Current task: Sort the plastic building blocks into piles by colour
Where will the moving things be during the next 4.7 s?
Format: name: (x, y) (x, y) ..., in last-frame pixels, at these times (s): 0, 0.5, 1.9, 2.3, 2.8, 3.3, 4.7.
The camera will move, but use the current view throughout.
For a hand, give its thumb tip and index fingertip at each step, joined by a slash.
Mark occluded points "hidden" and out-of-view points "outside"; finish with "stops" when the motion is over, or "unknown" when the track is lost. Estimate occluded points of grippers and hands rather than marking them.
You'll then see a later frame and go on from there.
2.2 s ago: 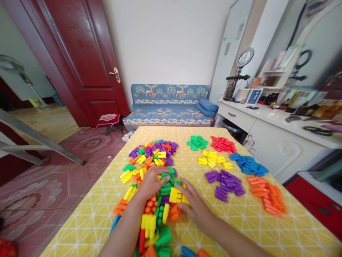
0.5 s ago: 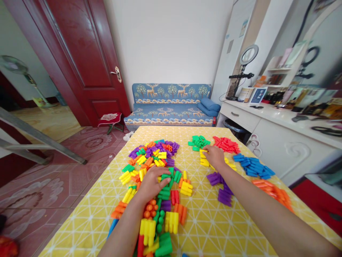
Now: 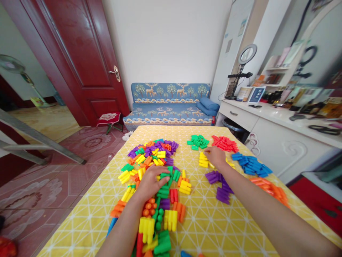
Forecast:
orange building block: (180, 182) (179, 183) (190, 181) (240, 194) (292, 206) (297, 208) (297, 208)
yellow building block: (185, 187) (185, 187) (191, 200) (191, 200) (191, 200) (191, 200) (205, 159)
right hand: (207, 152)/(205, 152) (180, 191)/(179, 179) (191, 180)/(189, 180) unknown

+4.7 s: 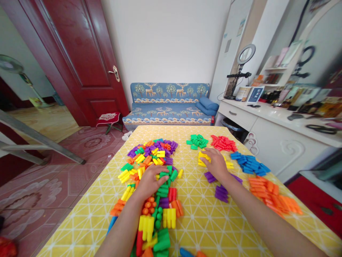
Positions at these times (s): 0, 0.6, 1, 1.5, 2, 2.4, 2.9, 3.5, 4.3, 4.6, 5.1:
small yellow peg block: (181, 173) (181, 175) (190, 170) (195, 161) (197, 160) (197, 160) (197, 160) (197, 160) hidden hidden hidden
green peg block: (174, 175) (174, 175) (174, 175) (174, 175) (174, 175) (175, 178) (176, 180) (183, 157) (189, 143) stops
right hand: (201, 158)/(200, 153) (182, 177)/(178, 173) (190, 171)/(187, 169) (183, 172)/(183, 161) (185, 171)/(187, 159) (176, 181)/(172, 173) (176, 182)/(173, 178) (179, 167)/(179, 163) (179, 153)/(184, 148) stops

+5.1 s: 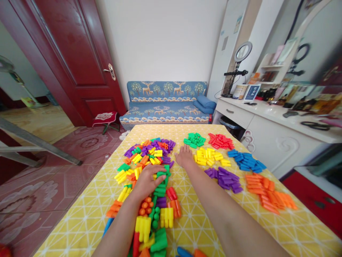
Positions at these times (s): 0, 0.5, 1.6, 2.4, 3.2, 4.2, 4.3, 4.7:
green building block: (167, 168) (167, 168) (185, 155) (190, 146) stops
purple building block: (166, 160) (166, 160) (166, 160) (166, 160) (164, 160) (192, 181) (196, 185) (202, 187)
right hand: (175, 153)/(182, 146) (167, 170)/(165, 159) (175, 164)/(177, 160) (180, 154)/(182, 151) (168, 167)/(163, 156) (194, 185)/(187, 177) (198, 188)/(190, 182) (201, 185)/(197, 187)

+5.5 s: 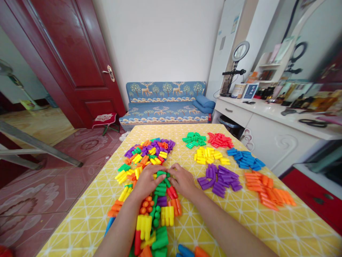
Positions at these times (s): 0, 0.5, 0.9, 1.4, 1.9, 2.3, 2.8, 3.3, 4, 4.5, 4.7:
small green peg block: (168, 175) (179, 160) (178, 152) (179, 148) (185, 146) hidden hidden hidden hidden hidden hidden
yellow two-peg block: (163, 154) (163, 154) (163, 154) (163, 154) (163, 154) (163, 154) (163, 154) (163, 154) (175, 154) (184, 156) (187, 157)
right hand: (170, 179)/(165, 172) (181, 166)/(179, 164) (177, 162)/(179, 158) (175, 159)/(174, 152) (174, 156)/(177, 151) (176, 153)/(182, 149) (175, 152)/(182, 146) (179, 156)/(177, 152) (178, 156)/(179, 158) (177, 159)/(175, 159) (177, 157)/(175, 157)

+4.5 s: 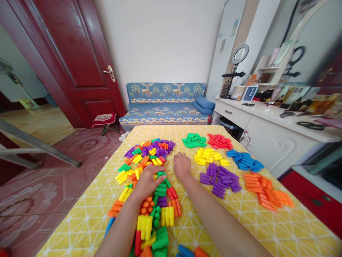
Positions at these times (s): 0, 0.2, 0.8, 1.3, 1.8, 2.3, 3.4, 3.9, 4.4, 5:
yellow two-peg block: (183, 157) (186, 158) (195, 160) stops
red building block: (162, 159) (162, 159) (162, 159) (162, 164) (162, 168) (167, 167) (221, 148) (220, 148) stops
left hand: (166, 175)/(167, 171) (166, 176)/(167, 171) (166, 176)/(167, 171) (165, 173)/(167, 169) (157, 168)/(161, 161) (161, 169)/(164, 166) stops
right hand: (177, 160)/(175, 160) (177, 158)/(176, 158) (175, 160)/(177, 161) (167, 168)/(160, 156) (167, 172)/(162, 165) (166, 167)/(166, 167) (222, 145)/(221, 148) (221, 145)/(221, 150) (217, 147)/(219, 151) (175, 163)/(168, 152)

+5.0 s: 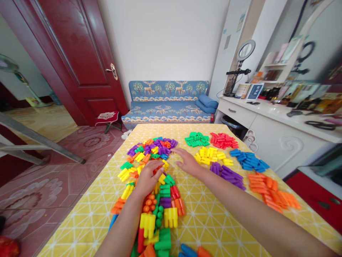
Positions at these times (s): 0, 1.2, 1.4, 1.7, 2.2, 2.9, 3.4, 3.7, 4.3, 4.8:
yellow two-peg block: (165, 164) (184, 152) (190, 153) (191, 151) stops
small green peg block: hidden hidden hidden (168, 180) (171, 175) (179, 169) (181, 164) (181, 165) (179, 165) hidden
small yellow building block: hidden (162, 179) (162, 179) (162, 179) (164, 177) (173, 166) (160, 166) (157, 165) (159, 168) (159, 168)
left hand: (163, 168)/(166, 164) (164, 168)/(167, 166) (164, 168)/(167, 167) (164, 169)/(167, 167) (164, 168)/(167, 166) (164, 170)/(167, 165) (162, 168)/(164, 167) (158, 168)/(161, 162) (154, 172)/(162, 165) (154, 172)/(162, 165)
right hand: (177, 161)/(170, 150) (183, 158)/(179, 154) (189, 155)/(188, 151) (187, 157)/(188, 151) (171, 177)/(170, 173) (179, 172)/(172, 167) (181, 169)/(175, 162) (184, 170)/(178, 164) (179, 173)/(175, 167) (174, 154)/(180, 146)

